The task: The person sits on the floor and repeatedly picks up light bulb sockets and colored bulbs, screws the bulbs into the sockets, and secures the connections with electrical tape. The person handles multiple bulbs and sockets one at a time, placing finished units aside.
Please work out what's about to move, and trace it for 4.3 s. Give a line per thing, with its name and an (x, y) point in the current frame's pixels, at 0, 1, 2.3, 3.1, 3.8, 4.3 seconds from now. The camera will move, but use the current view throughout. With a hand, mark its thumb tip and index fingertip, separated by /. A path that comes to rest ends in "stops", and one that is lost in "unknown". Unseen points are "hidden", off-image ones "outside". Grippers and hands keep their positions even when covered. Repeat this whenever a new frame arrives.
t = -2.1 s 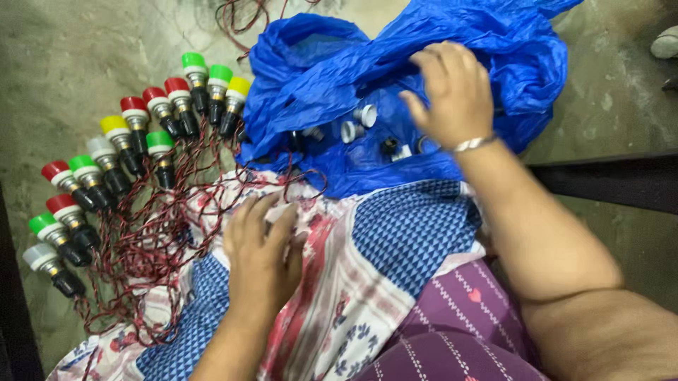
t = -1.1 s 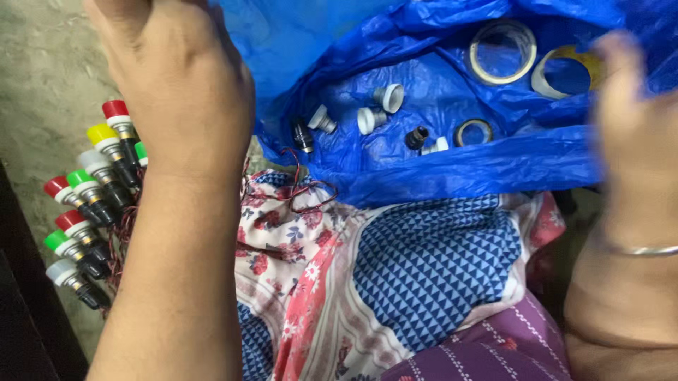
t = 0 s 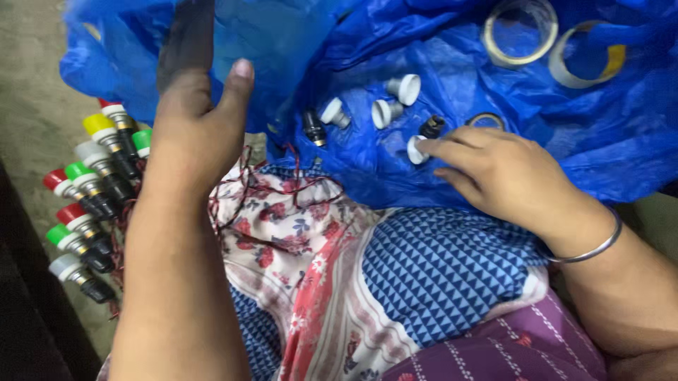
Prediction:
blue plastic bag: (413, 95) (367, 104) (416, 87) (398, 95) (431, 78) (431, 78)
white bulb base with metal cap: (404, 89) (404, 89) hidden (415, 132) (409, 118) (409, 118)
left hand: (243, 75)/(223, 25) (180, 90)/(143, 60) (397, 167)/(420, 111) (261, 115)/(253, 89) (444, 198)/(440, 168) (440, 205)/(431, 202)
right hand: (440, 177)/(424, 148) (495, 69)/(495, 31) (408, 142)/(399, 110) (420, 133)/(414, 110) (521, 172)/(516, 156) (589, 90)/(604, 68)

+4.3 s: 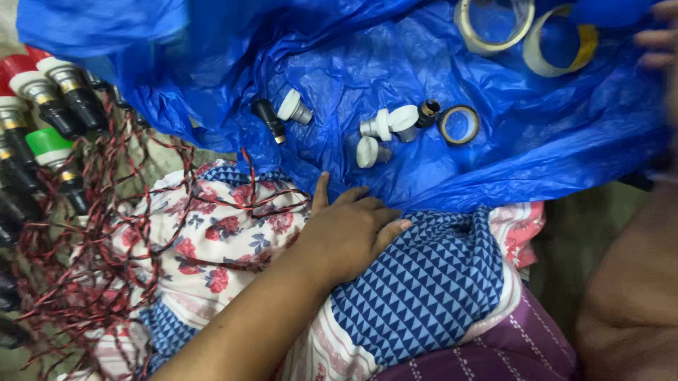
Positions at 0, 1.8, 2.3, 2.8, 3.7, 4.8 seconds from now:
left hand: (403, 227)/(394, 218) outside outside outside unknown

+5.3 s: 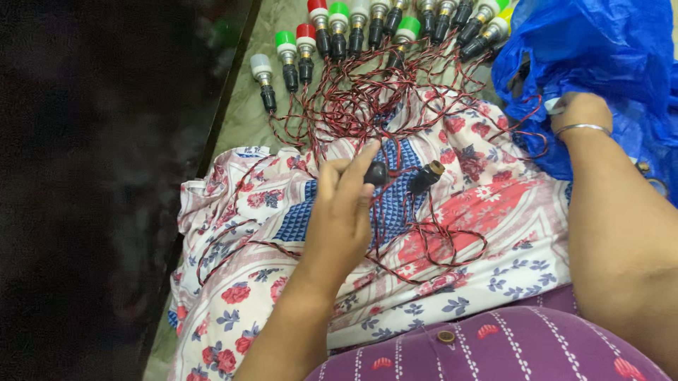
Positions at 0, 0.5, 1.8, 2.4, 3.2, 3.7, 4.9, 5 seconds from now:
white bulb base with metal cap: (554, 106) (488, 131) (412, 169) (408, 188) (426, 164) (382, 175) (409, 187) (418, 180)
black socket with red-black wire: (374, 173) (358, 250) (314, 210) (319, 221) (292, 212) (317, 191) (363, 174) (362, 176)
left hand: (372, 183)/(371, 144) (400, 230)/(396, 200) (370, 213)/(348, 158) (377, 224)/(371, 187) (351, 200)/(355, 179) (326, 210)/(326, 185) (345, 208)/(363, 202) (348, 205)/(368, 196)
right hand: (552, 112)/(558, 103) (505, 145)/(508, 144) (405, 197)/(400, 144) (402, 216)/(387, 171) (398, 192)/(407, 156) (387, 185)/(378, 159) (400, 200)/(411, 184) (415, 191)/(425, 174)

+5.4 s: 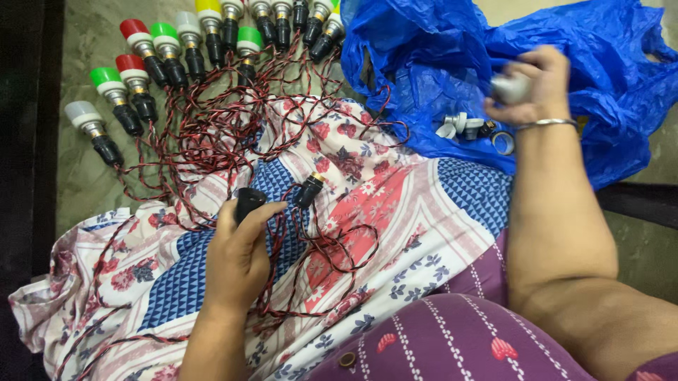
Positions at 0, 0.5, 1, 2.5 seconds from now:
white bulb base with metal cap: (511, 88) (444, 121) (339, 175) (320, 200)
black socket with red-black wire: (249, 204) (267, 199) (272, 201) (257, 211)
black plug adapter with gold tip: (486, 128) (488, 136) (302, 181) (283, 190)
left hand: (260, 227)/(282, 201) (279, 214)/(270, 191) (278, 215)/(272, 187) (273, 212)/(251, 188)
right hand: (514, 57)/(512, 64) (482, 137)/(488, 130) (311, 193)/(297, 163) (295, 195)/(284, 179)

